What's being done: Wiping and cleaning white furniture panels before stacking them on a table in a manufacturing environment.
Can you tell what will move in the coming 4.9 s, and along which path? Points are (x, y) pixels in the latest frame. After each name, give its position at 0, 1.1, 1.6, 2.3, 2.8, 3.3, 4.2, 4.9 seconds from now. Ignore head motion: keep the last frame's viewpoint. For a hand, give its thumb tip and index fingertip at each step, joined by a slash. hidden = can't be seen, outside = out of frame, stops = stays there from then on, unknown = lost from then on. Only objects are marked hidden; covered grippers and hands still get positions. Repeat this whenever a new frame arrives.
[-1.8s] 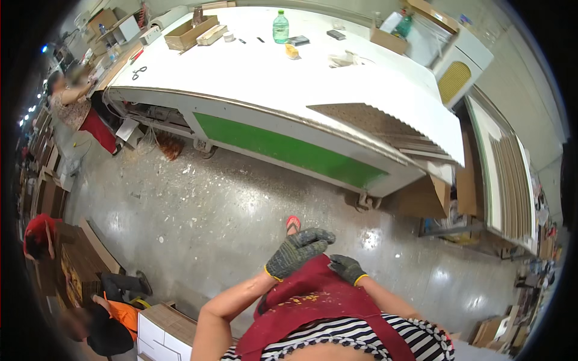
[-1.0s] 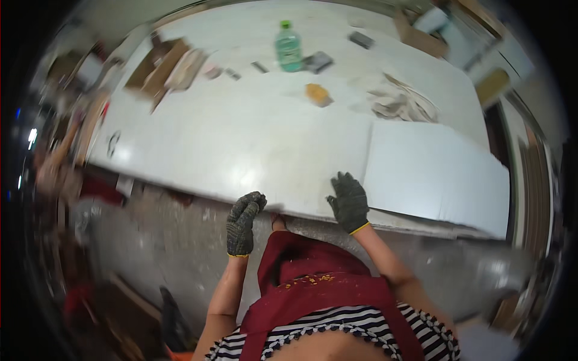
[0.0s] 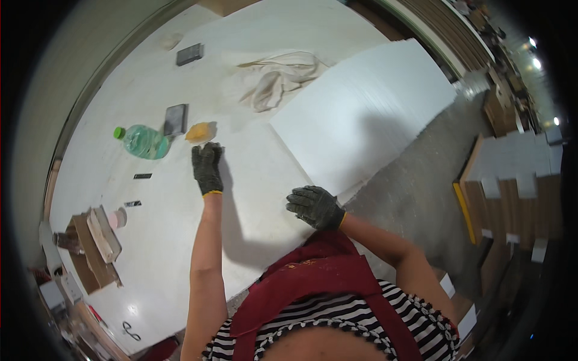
white wiping cloth: (278, 78) (323, 78) (261, 179) (337, 179) (330, 169) (234, 221) (243, 231) (243, 224)
white furniture panel: (321, 144) (321, 144) (287, 206) (282, 192) (280, 184) (226, 236) (241, 220) (242, 217)
left hand: (210, 151)/(203, 145) (235, 183)/(222, 171) (232, 192)/(216, 182) (250, 230)/(242, 211) (264, 211)/(260, 195) (198, 245)/(201, 230) (195, 256)/(208, 245) (214, 255)/(214, 243)
right hand: (300, 217)/(289, 207) (343, 97)/(347, 69) (288, 189)/(277, 173) (345, 199)/(344, 187) (343, 189)/(327, 175) (249, 227)/(239, 209) (249, 219)/(242, 209) (254, 215)/(247, 198)

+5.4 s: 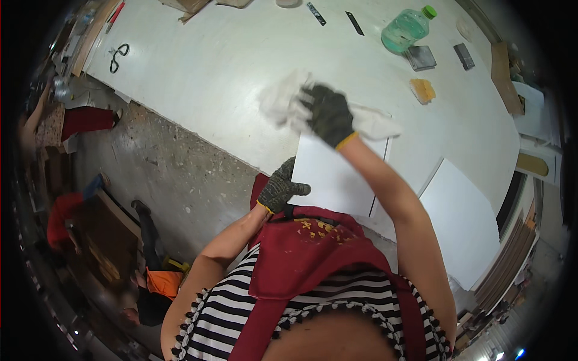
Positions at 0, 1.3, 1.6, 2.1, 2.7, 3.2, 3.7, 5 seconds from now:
white wiping cloth: (303, 104) (390, 139) (309, 170) (363, 112) (417, 149) stops
gray sanding block: (421, 58) (421, 58) (421, 58) (421, 58) (426, 66) (304, 103) (285, 136) (286, 122)
white furniture panel: (339, 167) (338, 150) (337, 144) (330, 149) (330, 145) (326, 153) (325, 143) (324, 150)
left hand: (309, 189)/(306, 162) (305, 195)/(305, 167) (294, 188)/(294, 174) (286, 189)/(286, 166) (292, 188)/(287, 169) (298, 182)/(290, 160) stops
right hand: (304, 109)/(304, 92) (386, 159)/(395, 144) (320, 176)/(318, 157) (374, 122)/(380, 107) (421, 63)/(417, 52) (306, 123)/(301, 92) (290, 153)/(283, 134) (299, 130)/(286, 113)

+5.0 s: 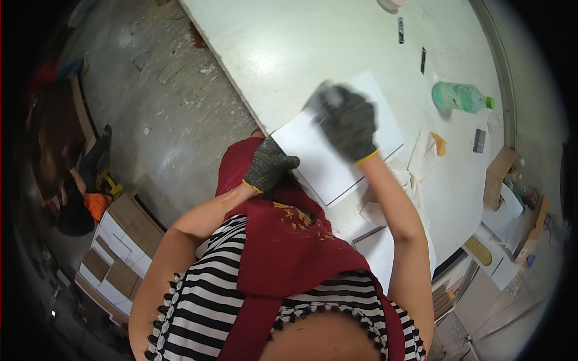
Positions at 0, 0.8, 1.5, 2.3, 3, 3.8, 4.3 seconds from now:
white wiping cloth: (406, 180) (406, 180) (406, 180) (406, 180) (397, 184) (381, 124) (298, 131)
gray sanding block: (323, 99) (280, 131) (364, 88) (377, 77) (441, 189) stops
white furniture panel: (336, 144) (348, 138) (339, 142) (344, 142) (358, 108) (344, 162) (347, 140)
left hand: (298, 158)/(295, 137) (287, 161)/(294, 138) (295, 162)/(296, 135) (293, 160)/(295, 134) (293, 120)/(293, 97) (319, 171)/(327, 168) (294, 146)/(286, 110)
right hand: (329, 114)/(329, 92) (290, 137)/(286, 121) (338, 106)/(344, 91) (357, 88)/(368, 74) (402, 192)/(427, 184) (381, 135)/(398, 113) (298, 158)/(306, 137)

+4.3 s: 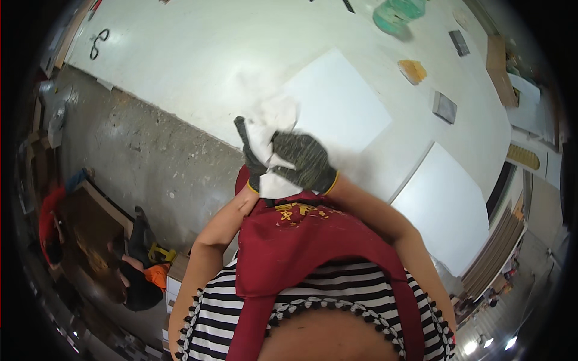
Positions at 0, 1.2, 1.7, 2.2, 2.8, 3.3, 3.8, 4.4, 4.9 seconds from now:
white wiping cloth: (271, 135) (358, 161) (390, 143) (426, 178) (446, 214) (429, 241) (323, 127) (319, 124) (399, 145)
white furniture panel: (325, 117) (333, 115) (254, 84) (224, 67) (219, 61) stops
white furniture panel: (435, 199) (435, 199) (435, 199) (435, 199) (446, 203) (448, 204) (382, 146) (382, 146) (369, 148)
left hand: (283, 148)/(258, 123) (283, 133)/(278, 111) (222, 120)/(222, 115) (198, 114)/(196, 107) (394, 181)/(398, 172) (399, 181)/(401, 176) (321, 132)/(335, 123) (324, 151)/(329, 141) (328, 150)/(333, 140)
right hand: (281, 159)/(276, 137) (391, 127)/(388, 124) (402, 150)/(399, 140) (439, 172)/(455, 170) (449, 235)/(459, 236) (435, 245)/(438, 237) (342, 146)/(360, 125) (339, 143)/(349, 127) (403, 156)/(416, 150)

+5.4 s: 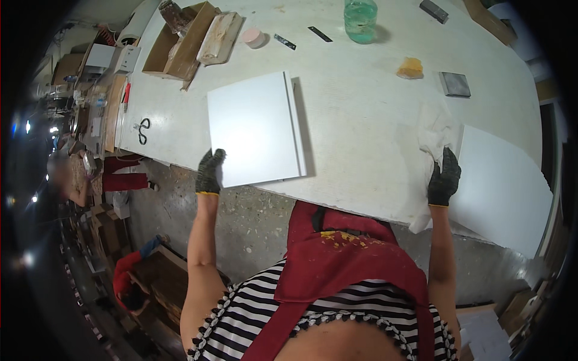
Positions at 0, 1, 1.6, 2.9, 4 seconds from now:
white wiping cloth: (436, 140) (418, 176) (492, 175) (490, 185) (396, 126)
white furniture panel: (488, 185) (488, 185) (475, 179) (466, 172) (427, 169)
left hand: (222, 151)/(223, 149) (284, 138)/(277, 118) (431, 212)/(436, 204) (422, 207)/(417, 189) (378, 200)/(370, 200)
right hand: (437, 161)/(445, 148) (419, 195)/(426, 183) (502, 164)/(509, 153) (492, 164)/(498, 155) (392, 144)/(393, 120)

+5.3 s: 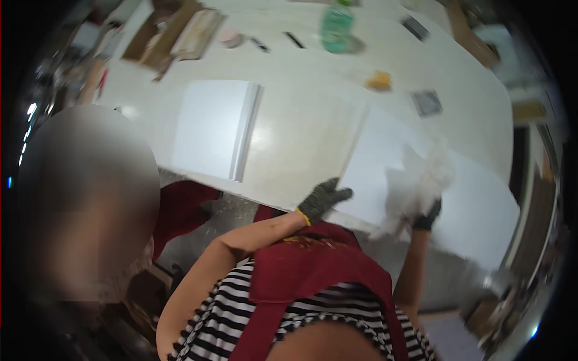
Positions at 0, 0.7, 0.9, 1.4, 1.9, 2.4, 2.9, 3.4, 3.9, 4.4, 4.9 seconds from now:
white wiping cloth: (424, 185) (316, 162) (285, 157) (275, 136) (413, 153) (411, 172) (414, 148) (288, 170) (387, 167) (426, 182) (263, 178)
white furniture panel: (388, 171) (267, 132) (212, 142) (213, 132) stops
white furniture panel: hidden (377, 167) (377, 167) (377, 167) (382, 172) (383, 170) (385, 170) (353, 172) (348, 175) (370, 168) (282, 145)
left hand: (350, 193)/(349, 187) (279, 183)/(299, 182) (245, 178)/(262, 173) (261, 207)/(263, 190) (257, 187)/(270, 186) (321, 177)/(329, 170) (344, 176)/(346, 175) (314, 202)/(315, 178) (320, 193)/(322, 179) (332, 188)/(320, 164) (255, 173)/(275, 165)
right hand: (435, 190)/(432, 183) (297, 138)/(293, 135) (263, 142)/(265, 139) (268, 130)/(273, 117) (413, 148)/(432, 143) (418, 156)/(437, 150) (414, 156)/(432, 151) (314, 192)/(312, 171) (399, 182)/(409, 174) (391, 213)/(385, 198) (295, 186)/(297, 160)

